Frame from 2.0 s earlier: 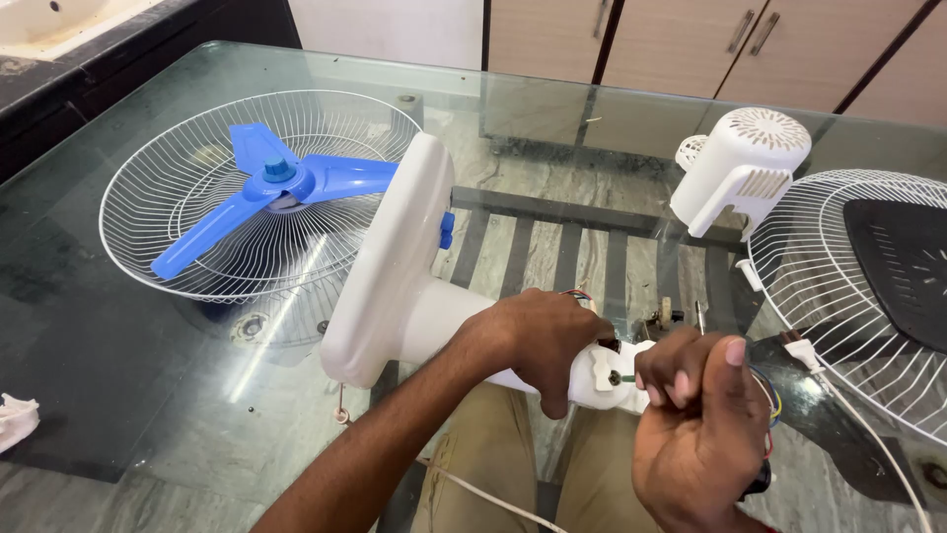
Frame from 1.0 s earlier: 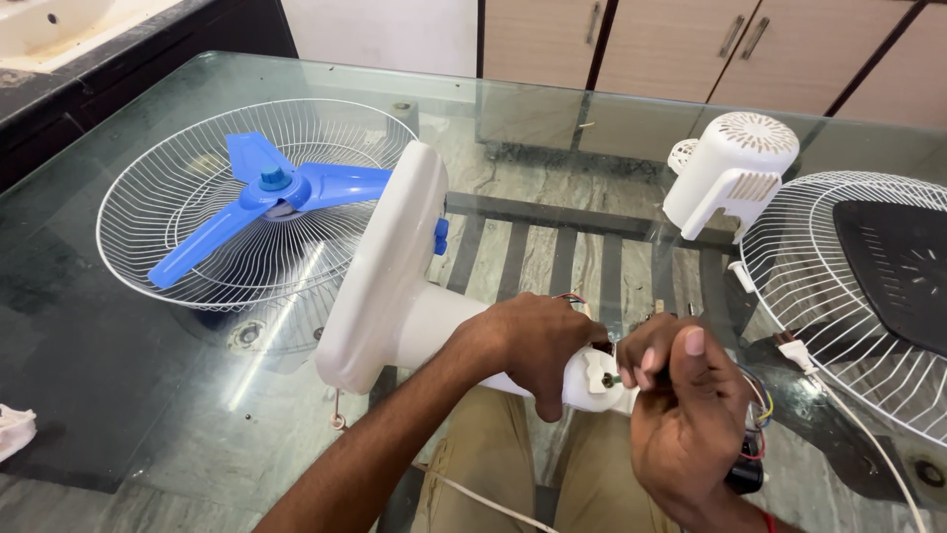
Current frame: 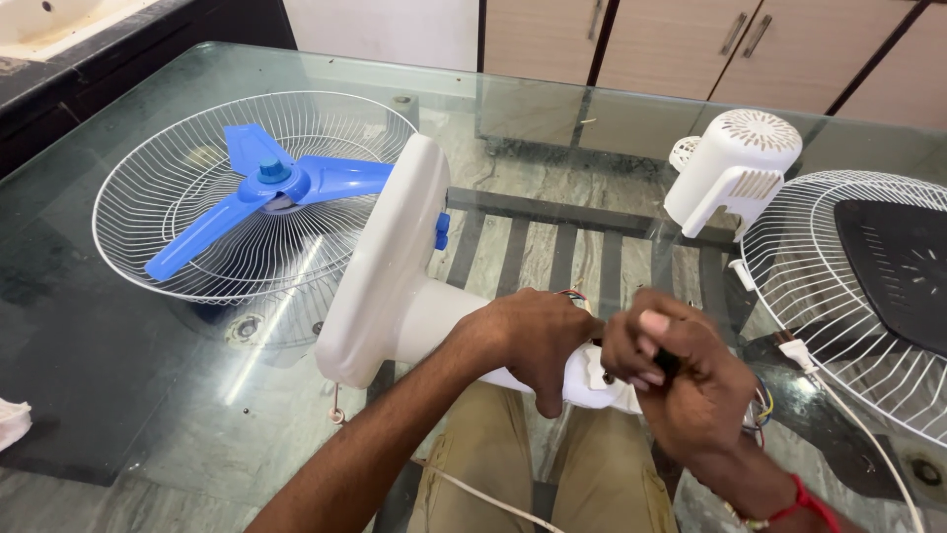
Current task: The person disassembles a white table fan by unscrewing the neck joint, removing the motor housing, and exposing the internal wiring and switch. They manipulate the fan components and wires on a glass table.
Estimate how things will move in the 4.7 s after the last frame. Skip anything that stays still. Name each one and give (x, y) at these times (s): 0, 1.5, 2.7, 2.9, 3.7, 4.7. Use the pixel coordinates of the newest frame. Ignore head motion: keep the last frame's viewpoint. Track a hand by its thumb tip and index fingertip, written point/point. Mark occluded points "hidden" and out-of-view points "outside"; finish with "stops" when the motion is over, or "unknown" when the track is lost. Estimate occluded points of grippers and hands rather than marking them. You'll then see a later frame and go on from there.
green-handled screwdriver: (660, 360) (651, 369) (649, 372) (654, 381) (653, 369) (673, 388)
right hand: (662, 320)/(658, 350) (710, 332)/(665, 367) (725, 357)/(667, 369) (712, 364)/(663, 393) (680, 352)/(693, 382) (714, 381)/(681, 410)

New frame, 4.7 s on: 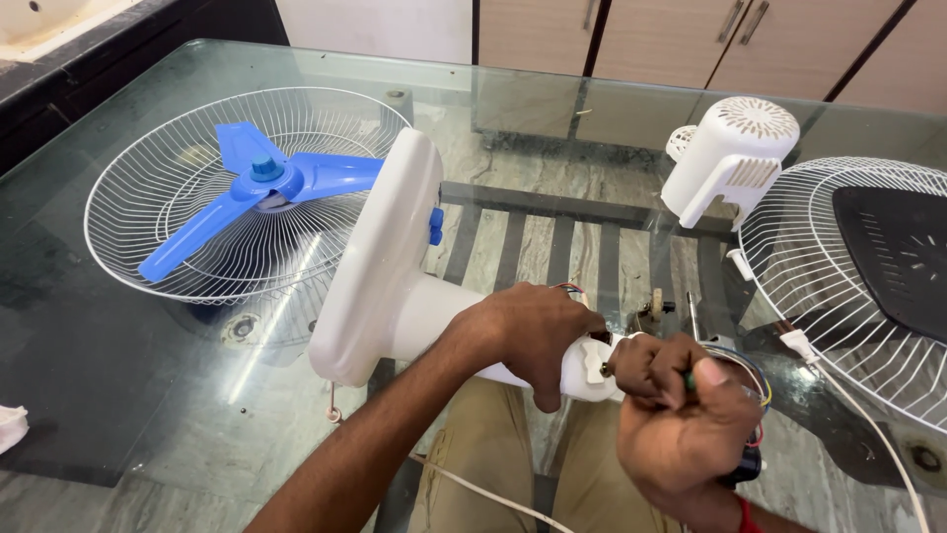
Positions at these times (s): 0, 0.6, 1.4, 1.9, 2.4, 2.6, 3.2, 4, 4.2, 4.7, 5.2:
green-handled screwdriver: (669, 378) (638, 356) (668, 354) (666, 365) (655, 371) (651, 370) (649, 342) (653, 349) (653, 358) (659, 358) (638, 364)
left hand: (537, 401)/(587, 343) (537, 404)/(562, 362) (539, 400)/(580, 344) (538, 401)/(582, 344) (536, 400)/(585, 341) (537, 400)/(585, 343) (539, 403)/(581, 348) (537, 401)/(584, 342) (536, 399)/(576, 347) (540, 402)/(582, 345) (539, 401)/(573, 351)
right hand: (710, 370)/(677, 399) (643, 325)/(629, 372) (634, 349)/(652, 344) (641, 357)/(689, 394) (619, 376)/(670, 401) (621, 380)/(673, 406) (631, 348)/(641, 352) (641, 377)/(624, 331) (643, 389)/(623, 346) (647, 386)/(638, 353) (676, 381)/(642, 367)

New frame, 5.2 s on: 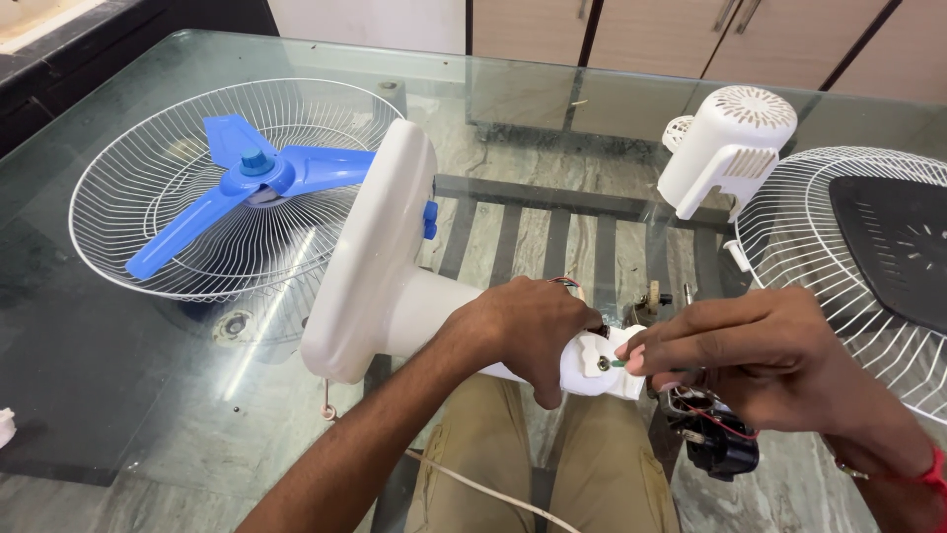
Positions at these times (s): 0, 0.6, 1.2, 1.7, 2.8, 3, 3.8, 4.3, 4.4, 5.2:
green-handled screwdriver: (639, 360) (661, 348) (656, 355) (658, 341) (648, 350) stops
right hand: (678, 376)/(643, 363) (654, 384)/(627, 326) (673, 363)/(642, 341) (647, 372)/(638, 309) (633, 381)/(655, 318) (636, 393)/(657, 314) (642, 364)/(652, 331) (639, 387)/(625, 313) (634, 386)/(621, 314) (637, 371)/(614, 303)

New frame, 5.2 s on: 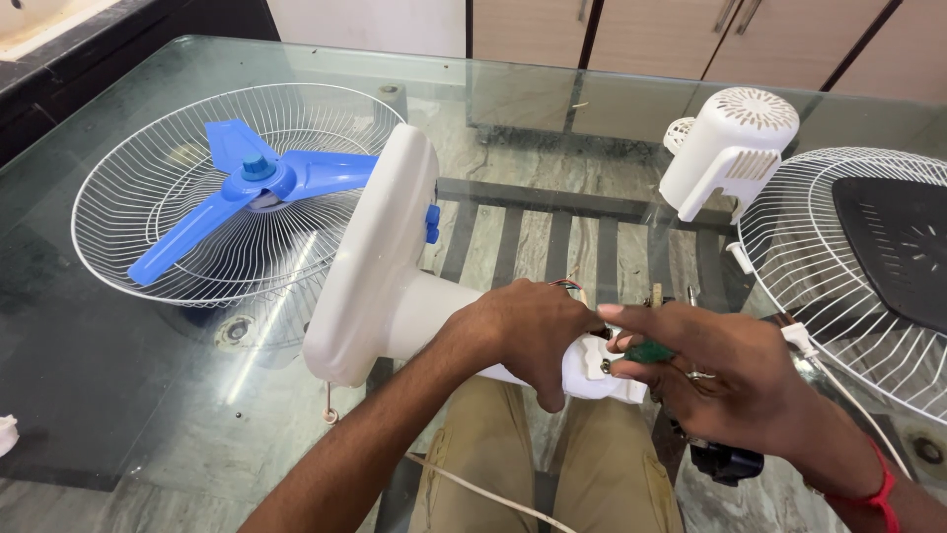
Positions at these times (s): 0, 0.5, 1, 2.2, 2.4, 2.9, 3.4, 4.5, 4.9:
green-handled screwdriver: (650, 352) (649, 350) (650, 349) (666, 373) (648, 367) (658, 346) (657, 350) (664, 366) (648, 357)
right hand: (639, 373)/(615, 306) (648, 368)/(610, 309) (639, 377)/(611, 306) (711, 316)/(677, 378) (676, 308)/(662, 372) (721, 266)/(694, 336) (690, 287)/(690, 364) (647, 339)/(678, 397) (672, 335)/(705, 380)

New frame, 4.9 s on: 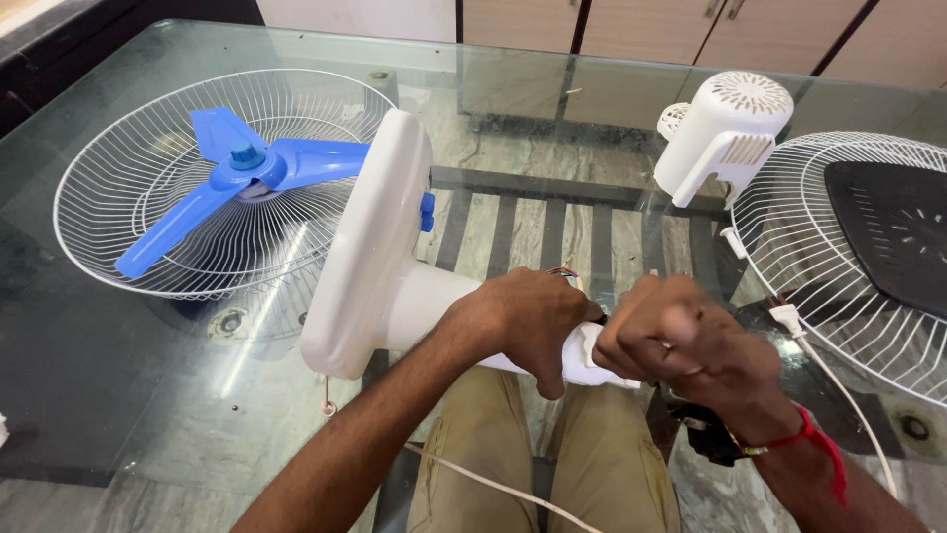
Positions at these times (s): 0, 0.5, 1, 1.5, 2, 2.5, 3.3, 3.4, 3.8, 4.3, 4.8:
green-handled screwdriver: (645, 341) (646, 327) (651, 343) (644, 325) (637, 351) (646, 345) (651, 350) (650, 348) (651, 333) (641, 346) (647, 360)
left hand: (539, 387)/(564, 344) (542, 388)/(581, 340) (539, 389)/(575, 343) (536, 386)/(571, 345) (540, 386)/(572, 342) (539, 386)/(564, 346) (541, 388)/(584, 333) (539, 385)/(569, 343) (538, 388)/(568, 347) (538, 388)/(572, 340) (536, 386)/(584, 328)
right hand: (670, 318)/(701, 362) (728, 285)/(670, 321) (623, 343)/(679, 369) (664, 267)/(619, 321) (687, 312)/(684, 376) (679, 360)/(719, 356) (659, 333)/(662, 376) (634, 341)/(672, 384) (680, 290)/(684, 356) (688, 326)/(656, 344) (622, 393)/(695, 367)

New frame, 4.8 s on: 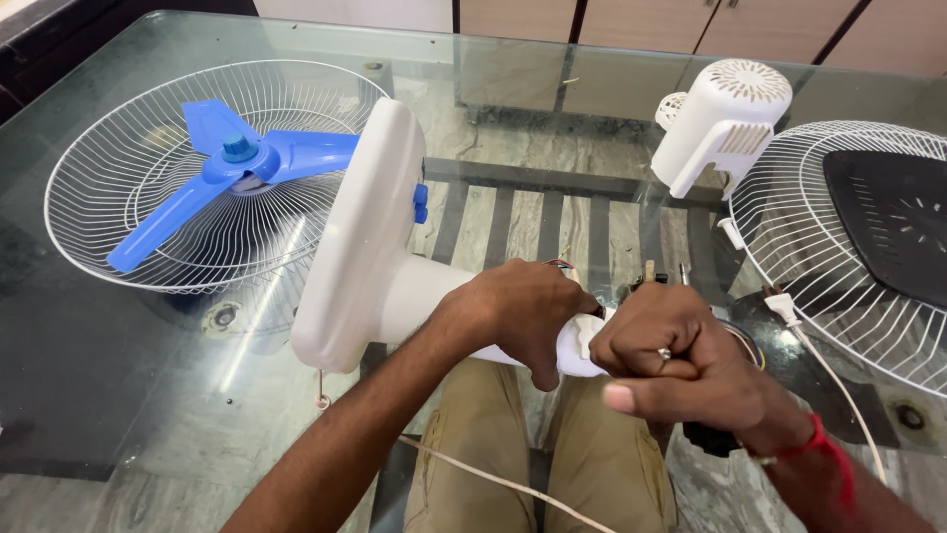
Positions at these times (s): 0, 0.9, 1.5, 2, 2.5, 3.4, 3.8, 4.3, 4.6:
green-handled screwdriver: (648, 351) (634, 341) (641, 329) (641, 335) (641, 335) (642, 342) (640, 333) (648, 310) (639, 334)
left hand: (535, 378)/(583, 319) (536, 377)/(582, 323) (540, 381)/(569, 336) (536, 380)/(562, 336) (533, 376)/(568, 331) (535, 378)/(579, 325) (533, 379)/(563, 336) (537, 377)/(585, 317) (535, 379)/(572, 334)
right hand: (622, 384)/(696, 357) (697, 297)/(677, 357) (680, 285)/(711, 337) (687, 301)/(662, 361) (682, 314)/(706, 362) (651, 319)/(674, 369) (669, 339)/(706, 342) (714, 244)/(663, 288) (715, 273)/(682, 345)

